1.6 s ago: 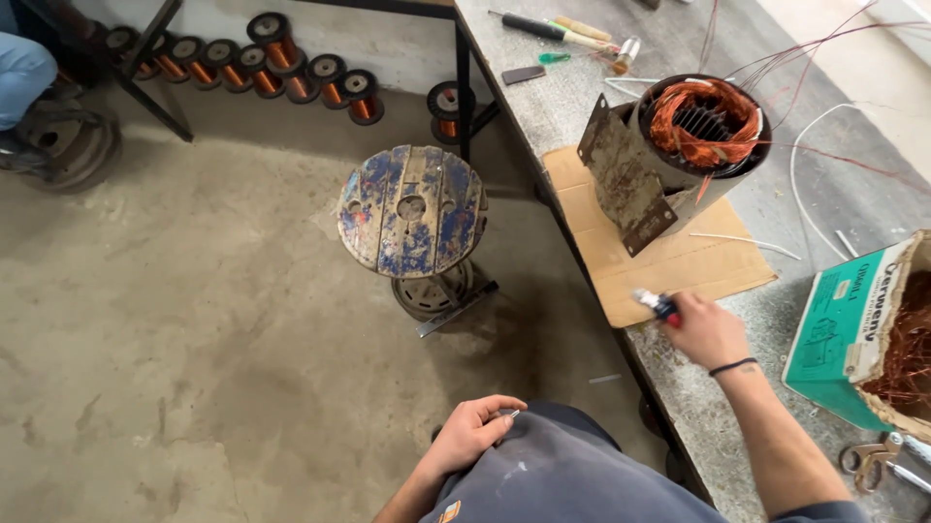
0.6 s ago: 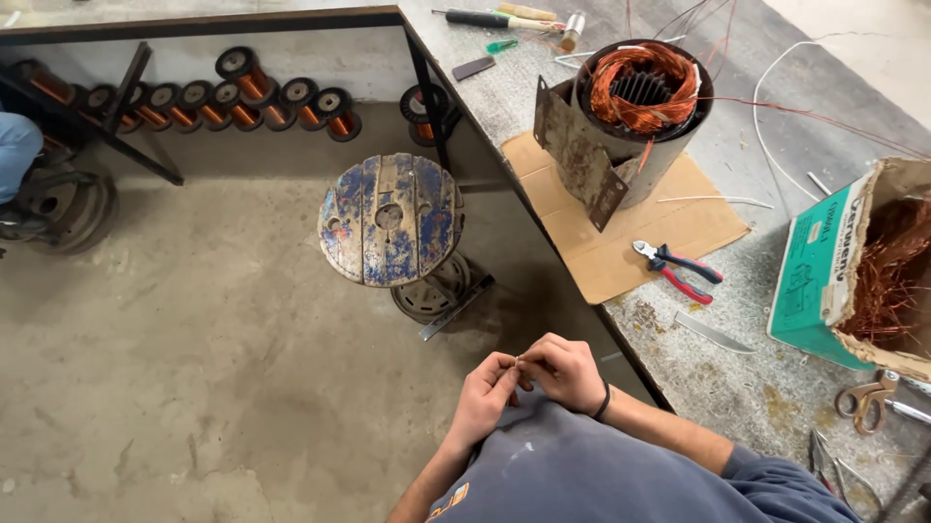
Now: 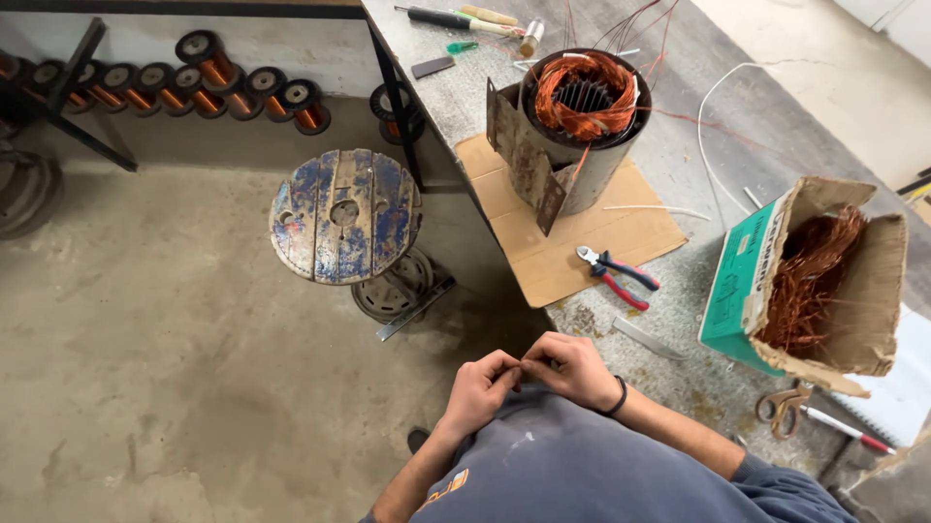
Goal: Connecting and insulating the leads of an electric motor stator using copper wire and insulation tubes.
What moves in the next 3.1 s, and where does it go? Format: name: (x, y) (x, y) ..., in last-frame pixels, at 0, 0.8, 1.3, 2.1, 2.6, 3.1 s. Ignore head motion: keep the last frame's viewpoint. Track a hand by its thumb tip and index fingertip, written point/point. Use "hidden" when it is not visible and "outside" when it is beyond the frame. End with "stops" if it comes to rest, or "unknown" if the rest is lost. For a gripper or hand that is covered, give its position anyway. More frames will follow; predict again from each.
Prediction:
longer white insulation tube: hidden (614, 274) (643, 277) (458, 303) (499, 292) (572, 292)
left hand: (519, 373)/(521, 372) (523, 387)/(521, 381) (512, 378)/(515, 381) (444, 307)/(449, 317) (449, 290)/(452, 298) (493, 268)/(495, 266)
right hand: (526, 366)/(532, 364) (634, 265)/(636, 279) (647, 247)/(646, 244) (467, 297)/(470, 291) (504, 292)/(503, 290) (582, 289)/(580, 289)

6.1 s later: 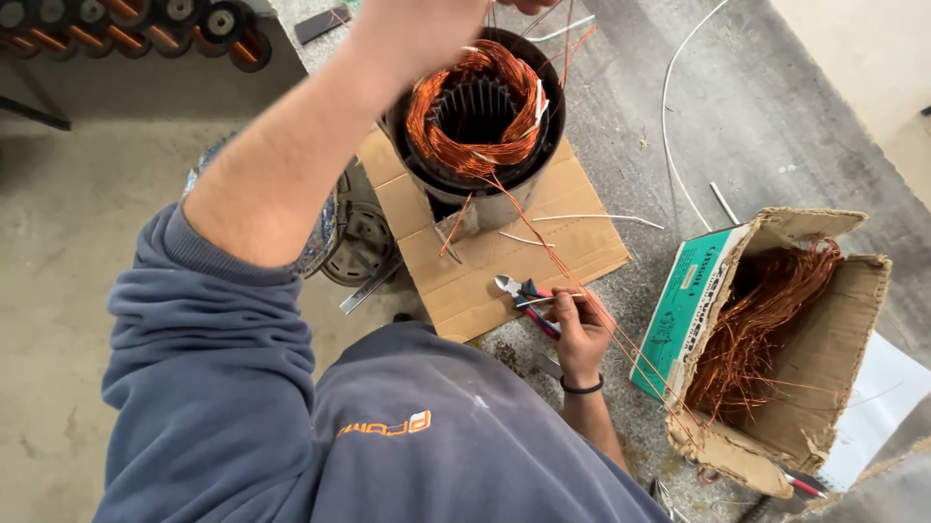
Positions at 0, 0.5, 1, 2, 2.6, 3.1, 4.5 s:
longer white insulation tube: (547, 299) (546, 296) (546, 298) (548, 295) (529, 291) (453, 287) (427, 297)
right hand: (562, 295)/(556, 292) (559, 293)/(554, 289) (563, 293)/(557, 291) (563, 291)/(557, 287) (545, 297)/(540, 294) (479, 299)/(480, 291) (423, 293)/(439, 269)

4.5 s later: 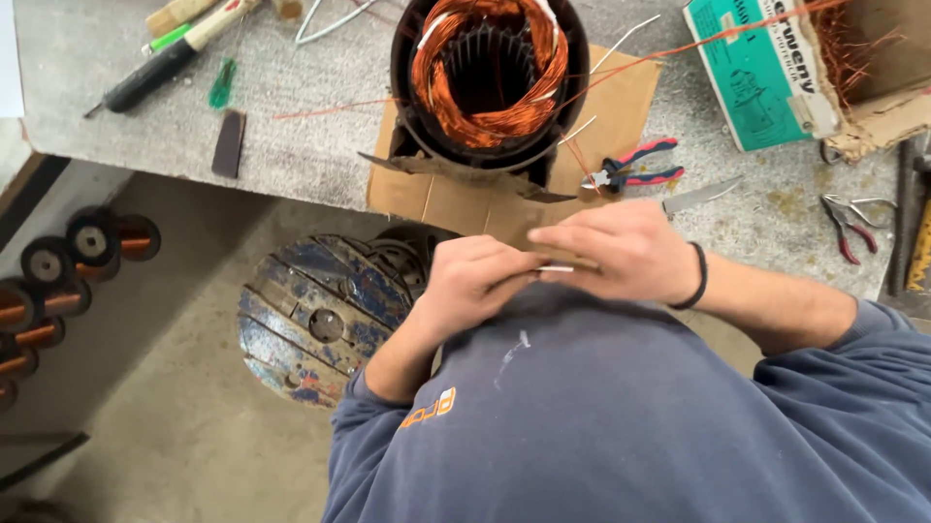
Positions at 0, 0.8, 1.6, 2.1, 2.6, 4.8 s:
longer white insulation tube: (554, 269) (521, 87) (432, 69) (355, 63) (273, 57) (392, 4)
long copper lead wire: (676, 49) (615, 7) outside (429, 27) outside hidden
left hand: (526, 263)/(529, 251) (541, 85)/(532, 64) (438, 57)/(418, 86) (399, 52)/(391, 50) (301, 34)/(312, 31) outside/(432, 4)
right hand: (555, 269)/(547, 238) (553, 48)/(555, 34) (466, 26)/(447, 37) (441, 18)/(441, 36) outside unknown

